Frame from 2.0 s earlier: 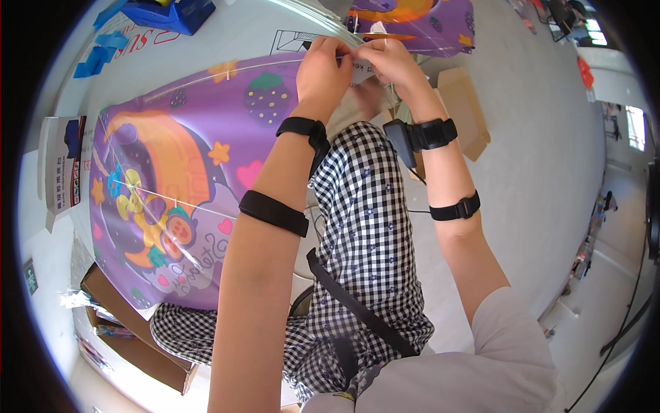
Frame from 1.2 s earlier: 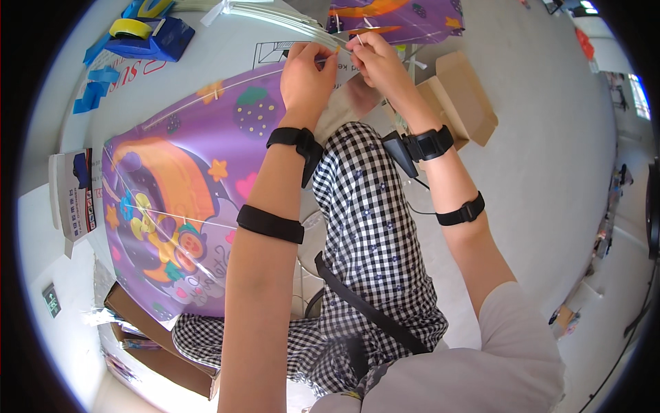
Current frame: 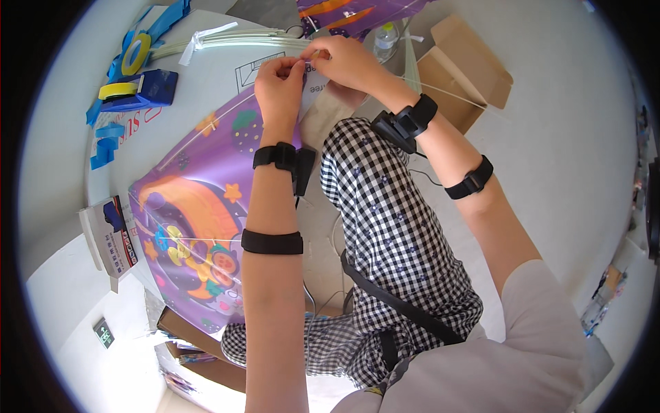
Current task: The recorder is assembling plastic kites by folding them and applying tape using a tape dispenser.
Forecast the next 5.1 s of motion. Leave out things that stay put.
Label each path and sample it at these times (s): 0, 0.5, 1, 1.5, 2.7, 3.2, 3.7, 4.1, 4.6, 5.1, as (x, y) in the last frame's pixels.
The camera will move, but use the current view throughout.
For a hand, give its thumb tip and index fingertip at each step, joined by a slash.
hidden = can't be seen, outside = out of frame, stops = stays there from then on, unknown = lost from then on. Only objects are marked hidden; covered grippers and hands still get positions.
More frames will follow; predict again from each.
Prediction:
purple cartoon kite sheet: (206, 212) (203, 213) (203, 214) (204, 214) (207, 212) (206, 211) (205, 211) (214, 222) (214, 222) (212, 228)
left hand: (303, 63)/(298, 63) (300, 64)/(296, 63) (299, 63)/(295, 63) (300, 64)/(294, 65) (294, 60)/(292, 56) (299, 74)/(295, 58) (295, 98)/(291, 80) (278, 332)/(273, 323) (261, 315)/(254, 309) (232, 284)/(228, 281)
right hand: (314, 61)/(306, 55) (311, 60)/(304, 54) (309, 60)/(303, 55) (310, 61)/(306, 58) (326, 50)/(330, 41) (315, 54)/(333, 39) (309, 57)/(327, 45) (293, 205)/(311, 182) (225, 311)/(208, 311) (193, 286)/(190, 276)

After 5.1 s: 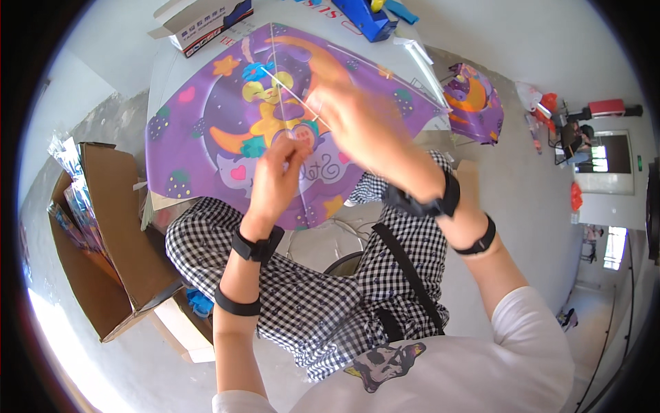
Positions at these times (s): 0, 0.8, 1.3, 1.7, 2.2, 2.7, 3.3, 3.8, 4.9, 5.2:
purple cartoon kite sheet: (278, 119) (305, 118) (308, 128) (308, 134) (312, 131) (322, 129) stops
thin white kite rod: (307, 106) (345, 111) (254, 98) (214, 120) (219, 112) (214, 119) (225, 112) (226, 107) stops
left hand: (301, 155)/(301, 150) (269, 166)/(247, 138) (267, 152)/(255, 141) (263, 147)/(253, 129) (254, 145)/(247, 129) (271, 147)/(270, 134) (246, 147)/(218, 124) (247, 146)/(211, 126) stops
right hand: (325, 109)/(322, 104) (359, 127)/(359, 121) (290, 83)/(288, 80) (225, 94)/(225, 94) (230, 92)/(226, 93) (225, 99)/(222, 100) (238, 94)/(234, 94) (241, 90)/(237, 91) (230, 109)/(225, 104) (230, 108)/(224, 100)

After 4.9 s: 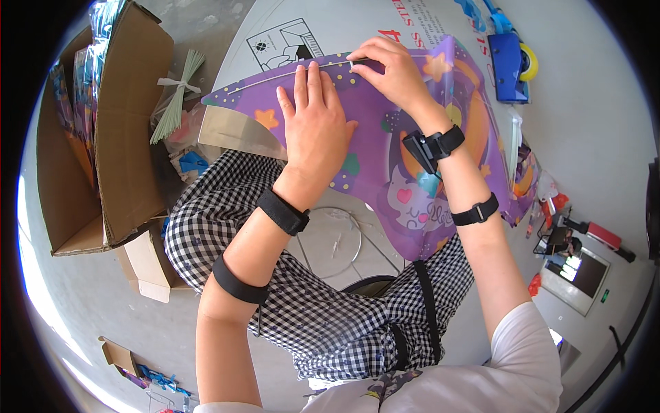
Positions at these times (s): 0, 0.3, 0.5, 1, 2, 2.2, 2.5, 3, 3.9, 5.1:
purple cartoon kite sheet: (412, 139) (408, 139) (418, 138) (424, 146) (422, 140) (419, 140) (407, 142) (406, 144) (405, 146) (408, 139)
left hand: (347, 120)/(324, 74) (347, 120)/(322, 75) (345, 121)/(320, 76) (339, 120)/(314, 74) (339, 121)/(314, 75) (339, 121)/(314, 75) (342, 121)/(315, 76) (345, 121)/(317, 75) (345, 119)/(316, 74) (391, 148)/(410, 117)
right hand: (355, 68)/(354, 58) (358, 67)/(357, 54) (427, 59)/(430, 45) (459, 101)/(468, 88) (399, 72)/(399, 53) stops

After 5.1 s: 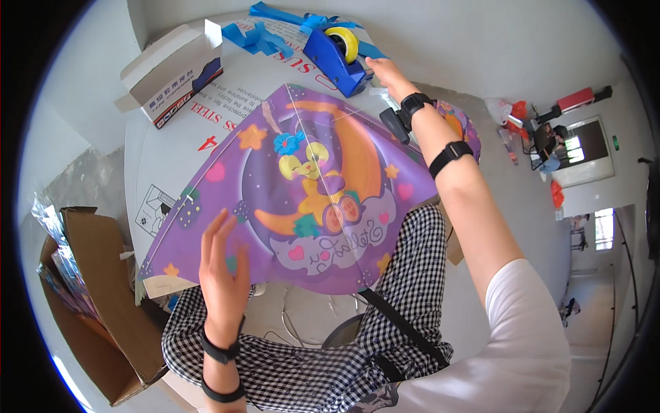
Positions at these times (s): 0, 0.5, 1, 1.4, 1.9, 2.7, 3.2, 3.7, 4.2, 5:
clear tape strip: hidden hidden (357, 72) (381, 95) (420, 180) (434, 201) (436, 201) (461, 204) (292, 165) (267, 117)
clear tape strip: hidden hidden hidden hidden hidden hidden (351, 71) (187, 61) (117, 339) (142, 265)
left hand: (238, 245)/(229, 217) (395, 201)/(387, 164) (351, 108)/(352, 79) (350, 107)/(353, 74) unknown
right hand: (359, 59)/(363, 63) (354, 55)/(354, 58) (362, 69)/(360, 72) (383, 94)/(377, 101) (420, 174)/(417, 180) (441, 192)/(436, 198) (445, 192)/(439, 198) (461, 194)/(462, 192) (286, 154)/(291, 153) (261, 114)/(264, 114)

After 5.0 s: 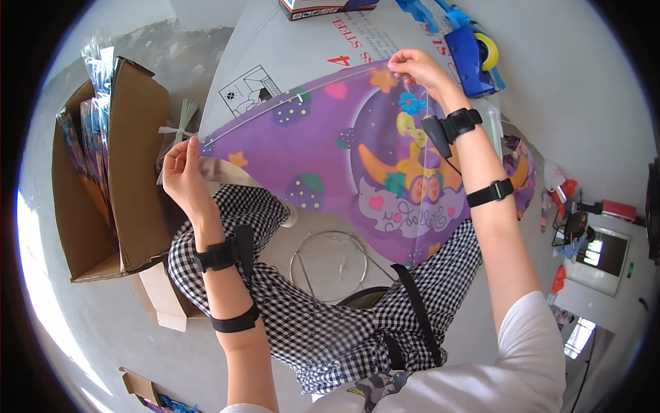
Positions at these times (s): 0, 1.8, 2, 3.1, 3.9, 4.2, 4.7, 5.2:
thin white kite rod: (298, 95) (296, 96) (296, 96) (296, 95) (273, 107) (271, 105) (295, 95) (296, 94)
clear tape strip: (393, 70) (377, 68) (376, 67) (378, 68) hidden hidden hidden hidden
left hand: (192, 139)/(191, 143) (197, 146)/(195, 154) (197, 146)/(194, 154) (195, 149)/(187, 150) (284, 140)/(259, 109) (287, 142)/(262, 110) (275, 141)/(254, 113) (269, 142)/(250, 115)
right hand: (389, 64)/(391, 66) (374, 65)/(384, 56) (374, 66)/(385, 57) (374, 65)/(389, 61) (275, 105)/(273, 104) (276, 105)/(273, 102) (311, 90)/(309, 86) (360, 73)/(360, 71)

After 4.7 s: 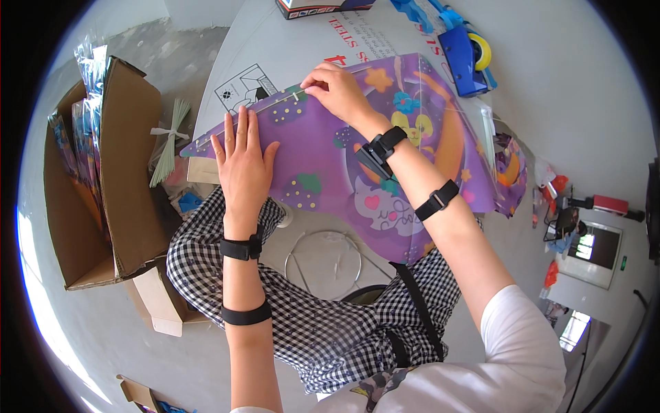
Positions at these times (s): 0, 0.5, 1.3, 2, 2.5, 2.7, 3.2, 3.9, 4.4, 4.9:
purple cartoon kite sheet: (392, 150) (385, 152) (385, 161) stops
clear tape strip: hidden hidden hidden hidden (473, 87) (474, 88) (468, 102) (334, 137) (311, 99) (303, 96)
left hand: (273, 141)/(252, 112) (266, 141)/(248, 114) (316, 122)/(316, 103) (329, 129)/(336, 119) (324, 133)/(328, 126) (323, 134)/(328, 128) (318, 132)/(323, 122) (332, 132)/(327, 133) (307, 95)/(302, 91) (297, 88)/(290, 90)
right hand: (308, 90)/(306, 86) (355, 73)/(356, 71) (411, 130)/(413, 119) (473, 72)/(471, 75) (480, 87)/(479, 86) (480, 89)/(479, 87) (469, 99)/(468, 99) (338, 142)/(334, 138) (312, 107)/(316, 107) (310, 98)/(323, 94)

